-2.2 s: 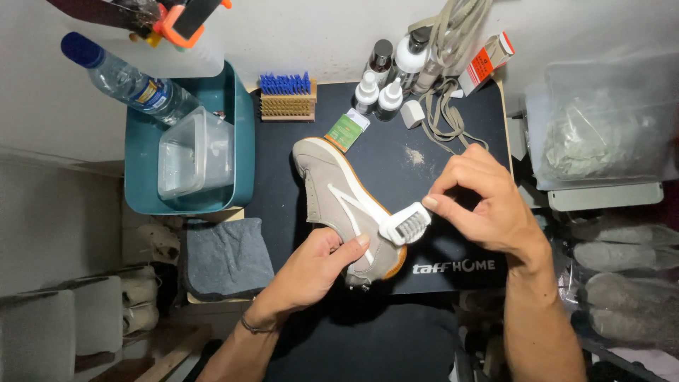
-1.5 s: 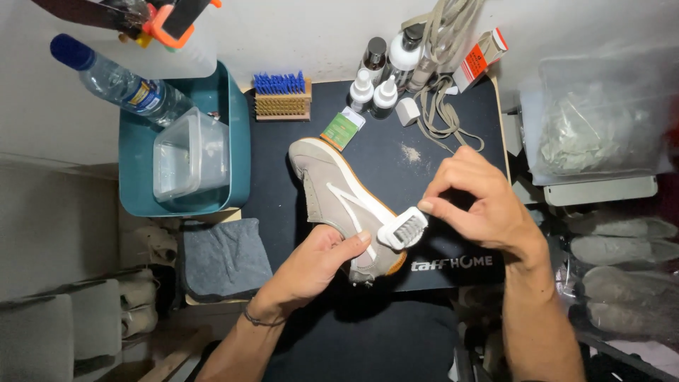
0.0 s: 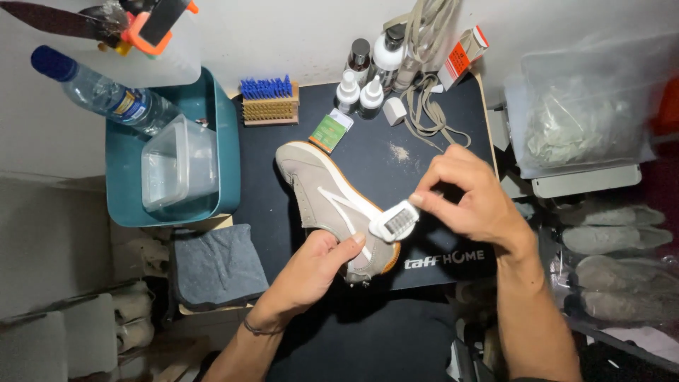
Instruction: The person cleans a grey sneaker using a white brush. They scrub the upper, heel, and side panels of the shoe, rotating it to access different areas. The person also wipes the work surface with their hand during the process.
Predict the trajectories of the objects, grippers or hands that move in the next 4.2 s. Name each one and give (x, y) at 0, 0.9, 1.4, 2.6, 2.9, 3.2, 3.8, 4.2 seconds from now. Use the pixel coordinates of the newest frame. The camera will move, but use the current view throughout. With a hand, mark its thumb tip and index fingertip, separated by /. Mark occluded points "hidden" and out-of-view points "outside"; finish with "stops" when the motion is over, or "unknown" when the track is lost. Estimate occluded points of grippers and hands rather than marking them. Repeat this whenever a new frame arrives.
grey sneaker: (335, 207) (334, 204) (334, 205) (334, 202) (338, 198) (336, 192) (338, 201) (332, 200)
white brush with black handle: (398, 221) (392, 255) (411, 220) (384, 262) (387, 264) (409, 226) (420, 194) (410, 200)
left hand: (364, 234)/(368, 271) (363, 230)/(382, 262) (365, 233)/(369, 270) (368, 221)/(388, 250) (377, 219)/(392, 239) (379, 214)/(386, 246) (371, 221)/(387, 249) (364, 221)/(384, 240)
right hand: (410, 198)/(420, 203) (401, 227)/(411, 230) (427, 195)/(437, 203) (398, 235)/(403, 239) (401, 234)/(409, 240) (430, 198)/(434, 206) (434, 181)/(441, 189) (431, 178)/(439, 186)

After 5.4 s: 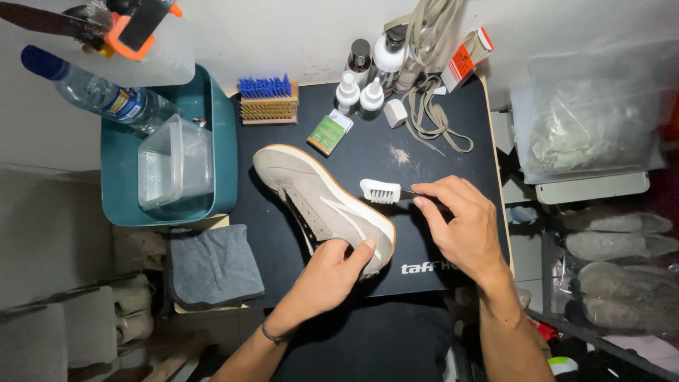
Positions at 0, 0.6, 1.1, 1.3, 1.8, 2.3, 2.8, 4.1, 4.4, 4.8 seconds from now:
grey sneaker: (323, 205) (321, 199) (321, 198) (322, 197) (320, 197) (315, 188) (319, 180) (320, 192) (323, 196) (321, 202)
white brush with black handle: (386, 192) (388, 208) (359, 188) (396, 203) (367, 180) (448, 187) (415, 168) (386, 221) (392, 234) (404, 215)
left hand: (373, 242)/(336, 261) (370, 229)/(345, 254) (372, 224)/(366, 251) (374, 219)/(345, 250) (370, 214)/(348, 246) (336, 199)/(342, 220) (347, 193)/(353, 185) (368, 191)/(388, 196) (367, 207)/(383, 222) (373, 210)/(391, 215)
right hand: (419, 197)/(413, 191) (424, 220)/(416, 214) (395, 199)/(387, 194) (434, 222)/(425, 209) (406, 198)/(395, 191) (474, 202)/(464, 191) (432, 186)/(431, 172) (407, 224)/(405, 214) (414, 231)/(413, 226) (424, 207)/(421, 204)

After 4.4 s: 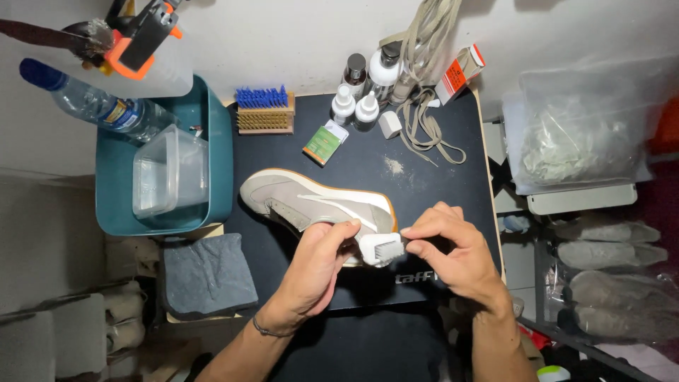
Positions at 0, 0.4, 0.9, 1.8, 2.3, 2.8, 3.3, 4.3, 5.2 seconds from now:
grey sneaker: (317, 210) (315, 215) (312, 216) (313, 219) (312, 216) (313, 214) (310, 218) (311, 234) (297, 225)
white brush with black handle: (385, 247) (396, 228) (392, 242) (398, 216) (377, 255) (388, 243) (395, 220) (357, 204) (399, 193)
left hand: (361, 221)/(376, 236) (366, 223)/(384, 229) (361, 227)/(379, 232) (355, 233)/(375, 236) (357, 229)/(376, 240) (357, 227)/(377, 242) (354, 231)/(373, 237) (347, 251)/(354, 283) (312, 254)/(311, 247)
right hand: (406, 245)/(405, 239) (417, 221)/(413, 218) (414, 232)/(409, 227) (423, 209)/(418, 207) (401, 239)/(397, 236) (412, 235)/(408, 227) (416, 214)/(412, 209) (385, 213)/(380, 207) (421, 210)/(415, 202)

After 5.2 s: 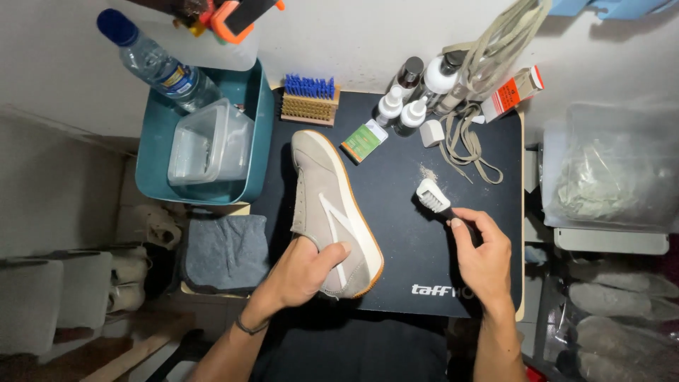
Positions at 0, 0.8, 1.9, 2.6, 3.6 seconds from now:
grey sneaker: (331, 215) (329, 197) (328, 199) (323, 197) (348, 248)
white brush with black handle: (437, 201) (386, 221) (402, 245) (416, 260) (401, 223)
left hand: (345, 247)/(339, 240) (349, 233)/(317, 241) (353, 237)/(320, 249) (348, 233)/(314, 253) (337, 278)/(312, 286)
right hand: (457, 222)/(452, 213) (408, 245)/(400, 231) (426, 268)/(415, 257) (435, 290)/(425, 279) (419, 236)/(420, 226)

